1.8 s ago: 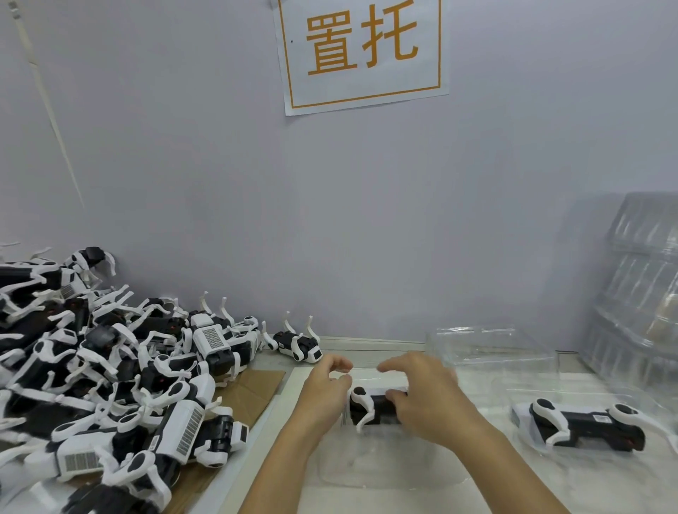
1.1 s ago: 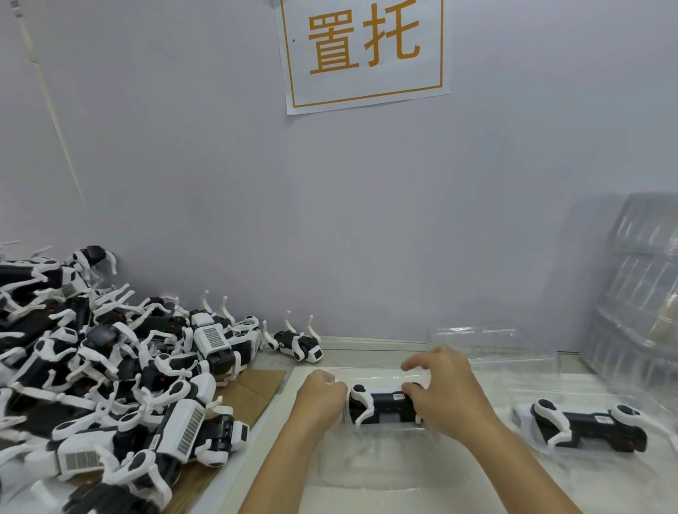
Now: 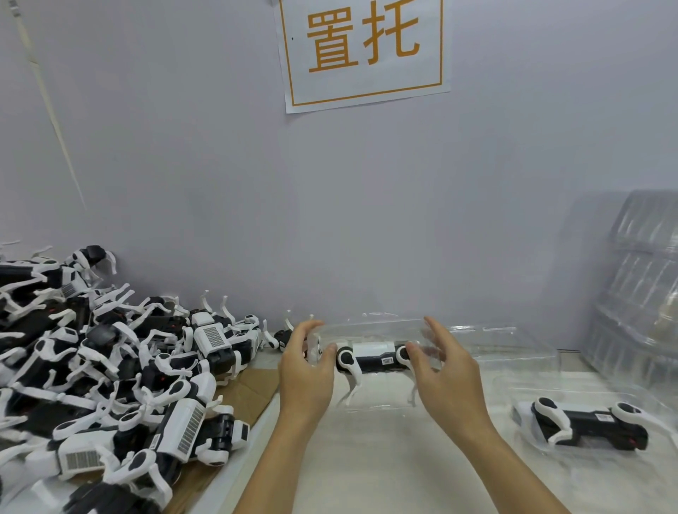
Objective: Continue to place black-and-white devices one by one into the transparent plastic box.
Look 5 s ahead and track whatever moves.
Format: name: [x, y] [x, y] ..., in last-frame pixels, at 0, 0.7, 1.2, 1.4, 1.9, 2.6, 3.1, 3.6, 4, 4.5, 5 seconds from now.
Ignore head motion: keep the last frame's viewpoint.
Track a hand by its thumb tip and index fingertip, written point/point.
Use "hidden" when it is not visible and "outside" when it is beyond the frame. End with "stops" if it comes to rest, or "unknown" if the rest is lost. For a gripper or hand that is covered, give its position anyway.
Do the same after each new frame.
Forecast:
black-and-white robot dog toy: [374, 359] [372, 404] [374, 404] [374, 405] [378, 346] [320, 317] [363, 353] [406, 411] [407, 409] [425, 413] [464, 416]
clear plastic tray: [376, 362] [373, 425] [377, 426] [374, 426] [379, 351] [319, 327] [378, 353] [408, 435] [404, 435] [431, 437] [467, 443]
black-and-white robot dog toy: [590, 426] [590, 426] [590, 426] [590, 426] [590, 426] [590, 426] [590, 426] [590, 426] [590, 426] [590, 426] [629, 432]
clear plastic tray: [597, 446] [597, 446] [597, 446] [597, 446] [597, 446] [597, 446] [597, 446] [597, 446] [597, 446] [597, 446] [628, 451]
left hand: [332, 343]/[326, 323] [335, 364]/[339, 345] [397, 454]/[382, 399] [401, 441]/[382, 390] [399, 393]/[379, 348] [278, 313]/[314, 315] [378, 353]/[363, 347] [422, 372]/[412, 377] [346, 364]/[336, 393] [365, 366]/[368, 387] [390, 375]/[395, 393]
right hand: [409, 344]/[423, 314] [405, 371]/[414, 352] [411, 371]/[412, 355] [413, 368]/[412, 356] [441, 333]/[429, 319] [455, 340]/[441, 318] [463, 335]/[443, 317] [479, 329]/[454, 311] [474, 334]/[449, 315] [443, 334]/[415, 319] [444, 331]/[413, 318]

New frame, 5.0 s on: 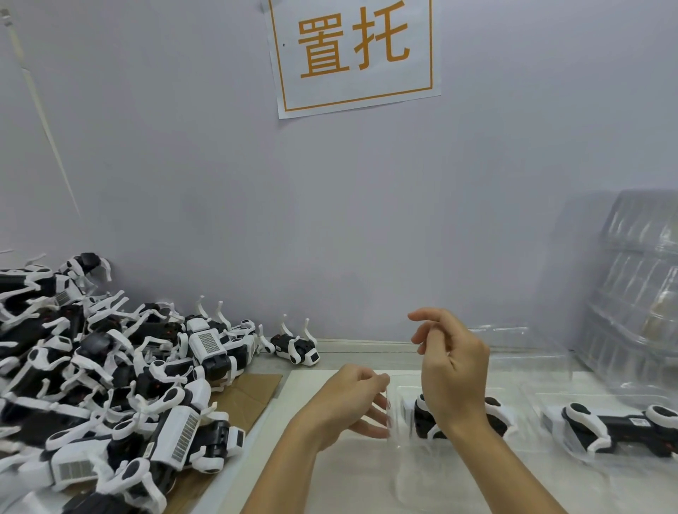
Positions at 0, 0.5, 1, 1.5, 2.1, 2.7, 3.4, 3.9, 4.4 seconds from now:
black-and-white robot dog toy: [458, 419] [533, 424] [540, 423] [536, 424] [536, 424] hidden hidden hidden hidden
clear plastic tray: [461, 445] [533, 448] [540, 449] [534, 442] [534, 442] hidden hidden hidden hidden
black-and-white robot dog toy: [621, 431] [659, 426] [665, 426] hidden hidden hidden hidden hidden hidden
clear plastic tray: [620, 450] [656, 451] [660, 450] hidden hidden hidden hidden hidden hidden
black-and-white robot dog toy: hidden hidden hidden hidden hidden hidden [282, 395] [325, 401] [325, 401]
left hand: [385, 379]/[390, 397] [431, 399]/[470, 410] [436, 394]/[458, 396] [342, 361]/[351, 369] [236, 347]/[198, 323] [155, 289]/[133, 282] [262, 321]/[237, 333] [112, 325]/[45, 299] unknown
right hand: [436, 333]/[406, 321] [436, 332]/[406, 321] [437, 334]/[407, 323] [400, 370]/[374, 374] [346, 412]/[324, 409] [352, 428]/[324, 416] [354, 404]/[330, 395] [361, 390]/[340, 385] unknown

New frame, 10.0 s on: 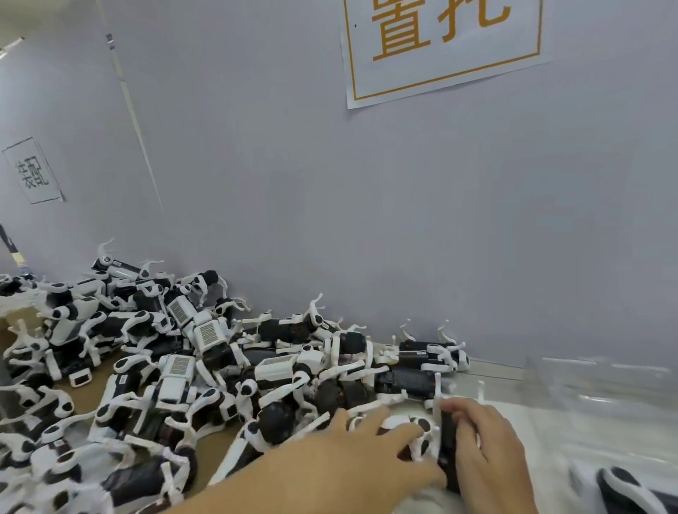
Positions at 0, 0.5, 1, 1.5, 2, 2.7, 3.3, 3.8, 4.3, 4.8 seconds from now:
black-and-white robot dog toy: hidden outside [372, 360] [435, 346] [435, 346] [435, 346] [435, 346] hidden hidden hidden
black-and-white robot dog toy: hidden hidden hidden outside outside outside outside [395, 310] [411, 344] [411, 344]
clear plastic tray: [604, 388] [604, 388] [604, 388] [604, 388] [604, 388] [604, 388] [604, 388] [651, 399] [627, 368] [435, 332]
black-and-white robot dog toy: [408, 432] [408, 432] [419, 433] [429, 446] stops
left hand: [420, 487]/[444, 444] outside [409, 358]/[415, 320] [423, 303]/[383, 275] outside/[425, 460] [334, 356]/[339, 359] outside/[455, 490] [379, 291]/[366, 298] [409, 338]/[412, 320] [353, 291]/[348, 299]
right hand: [458, 421]/[431, 410] [461, 422]/[436, 414] [471, 426]/[441, 418] [479, 417]/[459, 394] [485, 430]/[456, 396] [482, 425]/[455, 405] [493, 377]/[472, 365] [558, 364]/[560, 365] [569, 355]/[579, 366] [373, 380]/[364, 335]

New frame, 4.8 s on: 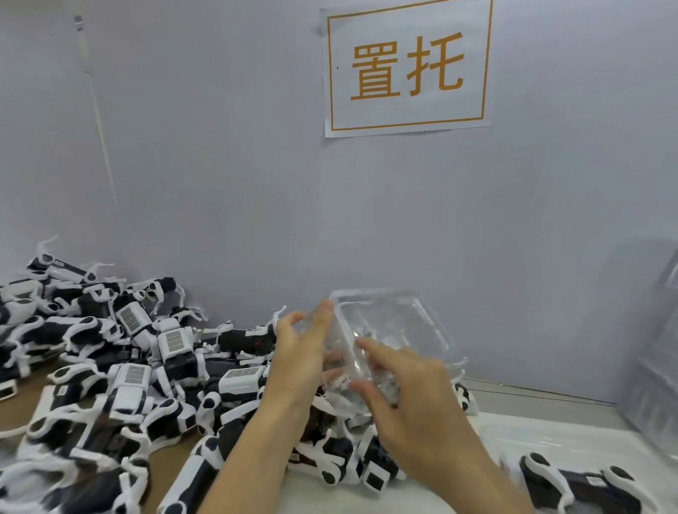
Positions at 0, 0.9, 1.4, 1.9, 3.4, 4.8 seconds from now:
clear plastic tray: [394, 341] [391, 345] [357, 339] [379, 337] [404, 479] [386, 503]
small clear plastic cover: [392, 334] [396, 327] [539, 306] [543, 389] [559, 404] [559, 404]
black-and-white robot dog toy: hidden hidden hidden hidden [322, 411] [446, 344]
left hand: [330, 300]/[321, 308] [365, 331]/[370, 335] [294, 336]/[307, 334] [297, 342]/[309, 335] [337, 402]/[337, 397] [424, 391]/[421, 348]
right hand: [347, 378]/[340, 339] [422, 341]/[425, 328] [554, 310]/[564, 299] [512, 398]/[530, 370] [430, 422]/[420, 368] [431, 341]/[411, 346]

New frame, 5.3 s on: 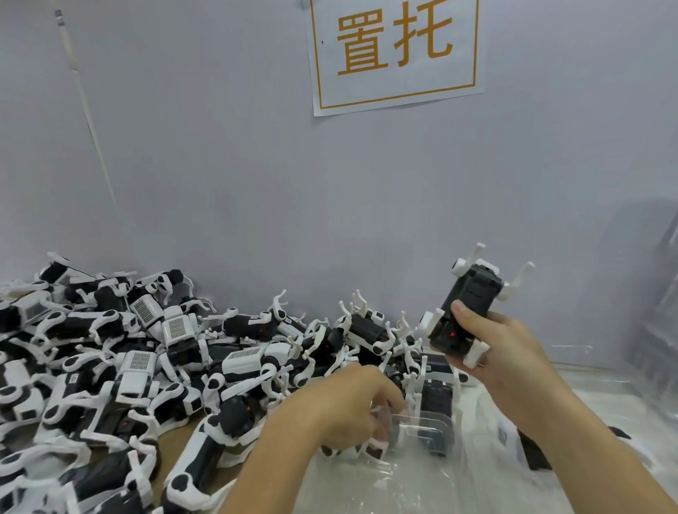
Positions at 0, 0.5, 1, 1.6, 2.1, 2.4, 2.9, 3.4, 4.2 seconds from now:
clear plastic tray: [381, 466] [407, 467] [393, 468] [394, 469] [391, 473] [386, 473] [383, 476] [383, 476] [388, 477]
black-and-white robot dog toy: [466, 309] [444, 315] [440, 322] [404, 364] [380, 428] [375, 437] [377, 439] [376, 446] [379, 452]
left hand: [369, 421]/[405, 420] [368, 434]/[396, 435] [386, 454]/[387, 401] [323, 430]/[321, 430] [325, 412]/[329, 414] [323, 402]/[332, 408] [339, 408]/[328, 414] [333, 428]/[319, 413] [368, 460]/[366, 428]
right hand: [451, 305]/[440, 314] [429, 316]/[422, 313] [430, 323]/[425, 307] [407, 392]/[393, 364] [386, 452]/[376, 417] [377, 466]/[381, 421] [378, 469]/[384, 426] [376, 463]/[373, 420] [377, 467]/[368, 426]

